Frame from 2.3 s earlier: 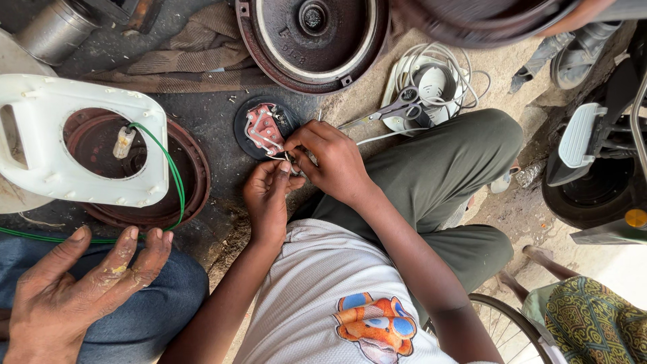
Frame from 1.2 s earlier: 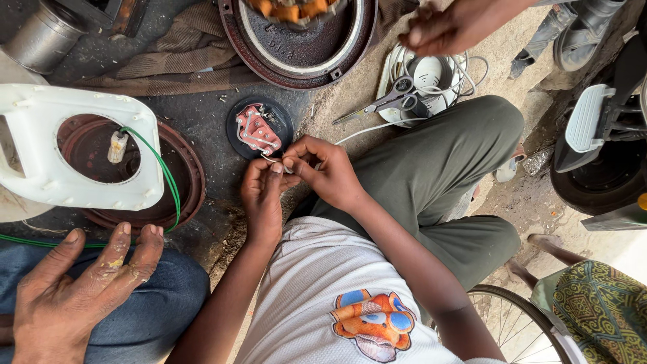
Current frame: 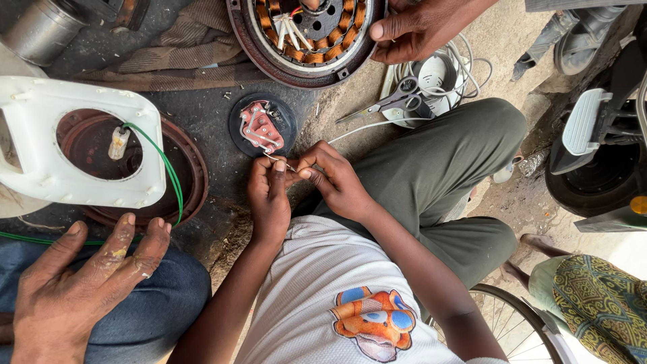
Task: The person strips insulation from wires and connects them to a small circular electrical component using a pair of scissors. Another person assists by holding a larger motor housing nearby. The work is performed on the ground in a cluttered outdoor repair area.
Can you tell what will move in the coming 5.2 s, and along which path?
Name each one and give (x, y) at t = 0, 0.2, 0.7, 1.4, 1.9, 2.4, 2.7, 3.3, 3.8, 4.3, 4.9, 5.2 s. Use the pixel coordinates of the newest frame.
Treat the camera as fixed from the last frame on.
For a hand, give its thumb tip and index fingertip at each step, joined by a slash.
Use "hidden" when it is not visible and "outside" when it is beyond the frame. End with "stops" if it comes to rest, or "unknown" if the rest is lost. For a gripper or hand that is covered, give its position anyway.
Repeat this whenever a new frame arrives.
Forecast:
thin white wire: (281, 161) (281, 160) (287, 162) (291, 155) (284, 155) (283, 156) (284, 159) (292, 164) (288, 154) (286, 155) (288, 151) (292, 153)
left hand: (280, 162)/(286, 163) (279, 161)/(285, 161) (278, 159)/(284, 158) (281, 169)/(281, 161) (286, 165)/(300, 174) (287, 170)/(295, 173) (296, 178)/(296, 180) (297, 186)/(291, 188) (292, 166)/(293, 168) (291, 166)/(294, 158) stops
right hand: (302, 173)/(303, 169) (304, 175)/(306, 171) (307, 182)/(309, 179) (308, 170)/(309, 165) (306, 167)/(302, 163) (301, 161)/(303, 158) (299, 171)/(301, 164) (304, 158)/(306, 154) (299, 153)/(300, 148) (299, 152)/(297, 147) (305, 158)/(300, 148) (305, 159)/(304, 153)

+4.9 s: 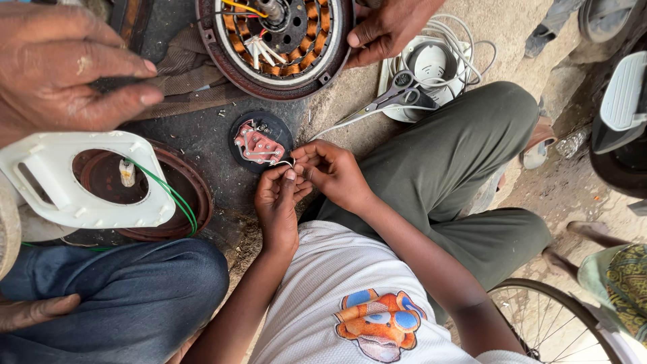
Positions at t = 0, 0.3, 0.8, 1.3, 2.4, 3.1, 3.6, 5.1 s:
round black component with pink terminal plate: (260, 142) (265, 141) (268, 138) (272, 140) (261, 159) stops
thin white wire: (285, 163) (288, 164) (288, 162) (294, 157) (281, 157) (272, 150) (248, 135) (276, 132)
left hand: (290, 174)/(292, 169) (292, 173)/(294, 169) (292, 173)/(290, 169) (292, 173)/(291, 160) (292, 188)/(289, 185) (294, 190)/(286, 191) (293, 185)/(286, 187) (308, 191)/(299, 191)
right hand: (301, 167)/(296, 158) (300, 168)/(300, 163) (300, 170)/(301, 161) (303, 164)/(305, 155) (292, 150)/(289, 141) (283, 140)/(277, 130) (260, 132)/(252, 122) (287, 125)/(280, 115)

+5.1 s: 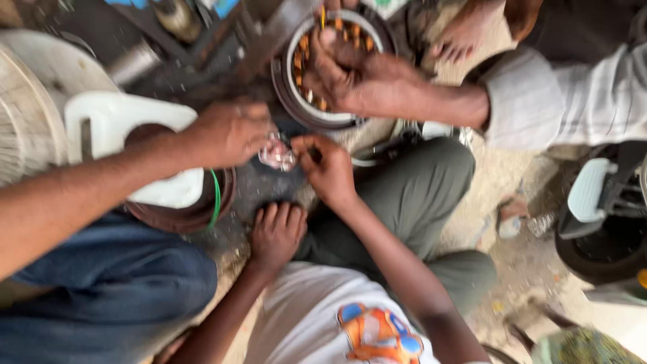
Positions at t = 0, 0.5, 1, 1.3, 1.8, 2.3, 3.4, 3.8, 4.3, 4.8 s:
round black component with pink terminal plate: (277, 153) (277, 153) (277, 153) (277, 153) (277, 153) (277, 153) (277, 153) (277, 153) (277, 153) (271, 179)
thin white wire: (291, 158) (283, 162) (290, 184) (288, 187) (292, 187) (291, 189) (290, 189) (291, 188) (293, 185) (289, 194)
left hand: (306, 216)/(298, 215) (305, 214)/(297, 213) (289, 216)/(284, 213) (279, 211)/(269, 204) (281, 213)/(272, 207) (282, 214)/(272, 209) (281, 213)/(271, 208) (281, 212)/(271, 206) (287, 202)/(258, 196) (279, 203)/(250, 183)
right hand: (303, 154)/(299, 143) (293, 161)/(294, 152) (299, 183)/(305, 179) (299, 188)/(304, 182) (300, 188)/(305, 182) (300, 191)/(304, 184) (298, 191)/(302, 183) (298, 187)/(303, 182) (301, 185)/(301, 159) (304, 194)/(304, 166)

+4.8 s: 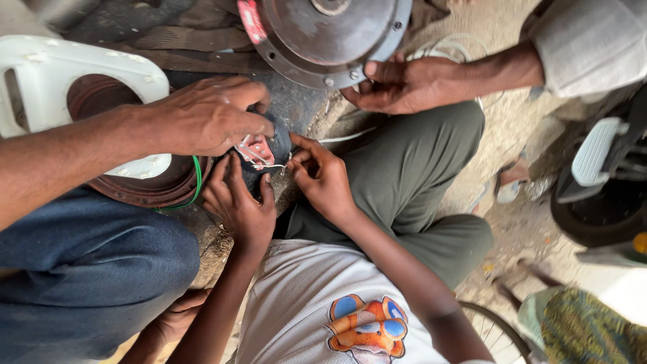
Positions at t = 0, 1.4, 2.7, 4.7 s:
thin white wire: (278, 166) (265, 158) (264, 155) hidden
left hand: (267, 176)/(233, 153) (261, 174)/(230, 154) (252, 166)/(253, 142) (313, 151)/(307, 143)
right hand: (294, 166)/(294, 134) (272, 156)/(279, 153) (274, 156)/(280, 152) (326, 153)/(323, 137)

